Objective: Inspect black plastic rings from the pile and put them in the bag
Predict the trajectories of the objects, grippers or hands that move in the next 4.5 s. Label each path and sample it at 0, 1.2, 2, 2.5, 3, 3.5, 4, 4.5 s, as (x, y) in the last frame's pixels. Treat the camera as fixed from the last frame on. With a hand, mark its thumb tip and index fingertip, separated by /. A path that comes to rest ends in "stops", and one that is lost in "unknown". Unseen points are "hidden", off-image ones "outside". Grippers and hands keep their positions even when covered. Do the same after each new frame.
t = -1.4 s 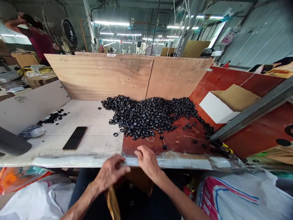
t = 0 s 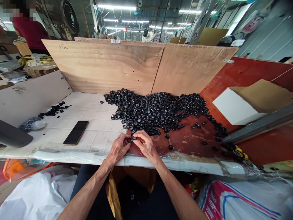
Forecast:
black plastic ring: (130, 140) (130, 140) (132, 140) (132, 141) (131, 140) (132, 151) (133, 160) (132, 164)
left hand: (129, 144)/(130, 138) (131, 143)/(130, 140) (132, 143)/(132, 140) (132, 143)/(131, 140) (132, 142)/(131, 140) (133, 155)/(133, 151) (130, 163)/(134, 161) (130, 166)/(133, 163)
right hand: (135, 141)/(132, 138) (133, 140)/(136, 147) (134, 142)/(132, 138) (135, 139)/(134, 145) (134, 142)/(134, 142) (134, 152)/(133, 153) (134, 156)/(137, 164) (135, 160)/(137, 166)

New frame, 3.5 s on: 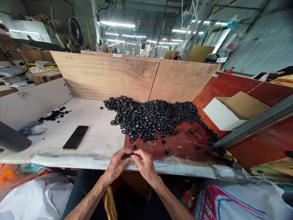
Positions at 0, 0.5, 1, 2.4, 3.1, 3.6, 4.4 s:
black plastic ring: (131, 155) (132, 164) (131, 167) hidden hidden hidden hidden
left hand: (132, 158)/(132, 155) (129, 167)/(133, 164) (129, 170)/(132, 167) (131, 148)/(130, 144) (133, 149)/(133, 145) stops
right hand: (133, 156)/(132, 157) (133, 159)/(136, 168) (134, 164)/(135, 170) (136, 148)/(132, 142) (135, 148)/(133, 146) (135, 147)/(134, 151) (134, 149)/(133, 149)

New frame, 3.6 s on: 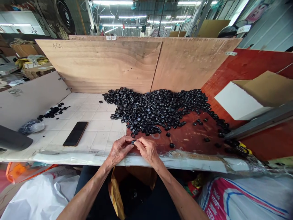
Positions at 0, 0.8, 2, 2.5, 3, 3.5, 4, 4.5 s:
left hand: (134, 145)/(134, 141) (133, 146)/(134, 142) (132, 140)/(131, 134) (130, 146)/(131, 139) (132, 146)/(132, 139) (134, 143)/(134, 140) stops
right hand: (136, 142)/(135, 146) (135, 144)/(134, 144) (152, 137)/(149, 131) unknown

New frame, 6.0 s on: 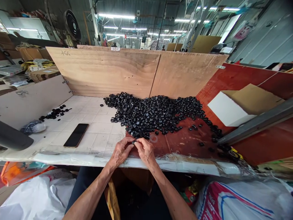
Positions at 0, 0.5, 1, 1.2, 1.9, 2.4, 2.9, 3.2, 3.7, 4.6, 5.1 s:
black plastic ring: (134, 142) (134, 147) (134, 167) (133, 171) (132, 175) hidden hidden hidden hidden hidden hidden
left hand: (133, 145)/(135, 141) (135, 149)/(136, 145) (134, 171)/(137, 167) (132, 174)/(135, 168) (133, 178)/(135, 176) (132, 191)/(140, 187) (121, 117)/(117, 113) (129, 125)/(125, 122) (132, 140)/(128, 131) (131, 145)/(133, 142) (130, 148)/(133, 142)
right hand: (137, 142)/(135, 144) (137, 145)/(137, 150) (136, 168)/(136, 171) (135, 168)/(136, 175) (135, 176)/(135, 181) (135, 176)/(137, 187) (145, 145)/(151, 134) (144, 146)/(149, 134) (147, 146)/(146, 140) (148, 148)/(147, 145) (149, 149)/(147, 146)

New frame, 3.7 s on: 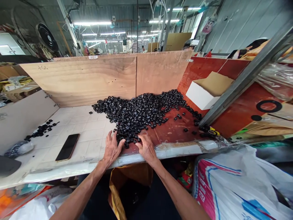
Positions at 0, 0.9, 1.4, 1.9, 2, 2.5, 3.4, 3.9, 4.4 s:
left hand: (124, 140)/(119, 133) (124, 145)/(125, 142) (124, 148)/(125, 142) (125, 149)/(124, 143) (125, 149)/(125, 143) (127, 151)/(127, 145) (127, 150)/(128, 146) (128, 150)/(129, 147) (128, 153)/(128, 150)
right hand: (139, 143)/(137, 137) (139, 145)/(139, 142) (140, 145)/(138, 143) (131, 147)/(129, 143) (131, 148)/(128, 145) (131, 148)/(133, 147) (130, 148)/(129, 147) (131, 148)/(128, 146) (131, 151)/(128, 151)

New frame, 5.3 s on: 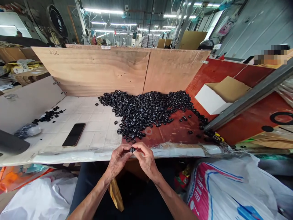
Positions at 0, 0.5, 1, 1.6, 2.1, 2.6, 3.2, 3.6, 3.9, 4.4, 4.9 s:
black plastic ring: (132, 150) (132, 152) (133, 155) (134, 157) (136, 155) (136, 157) (138, 161) (137, 163) (135, 167) hidden hidden
left hand: (132, 152)/(131, 150) (133, 156)/(133, 152) (134, 159)/(136, 156) (134, 160)/(136, 156) (135, 159)/(136, 155) (135, 159)/(136, 157) (138, 164)/(138, 161) (137, 166)/(139, 163) (133, 171)/(137, 166) (135, 143)/(136, 143) (135, 145)/(135, 140)
right hand: (136, 151)/(132, 148) (136, 153)/(134, 152) (135, 152)/(137, 161) (137, 155)/(139, 161) (139, 158)/(139, 163) (140, 160)/(139, 160) (140, 163)/(139, 162) (140, 165)/(138, 164) (137, 167)/(136, 169) (140, 140)/(138, 138) (138, 142)/(139, 141)

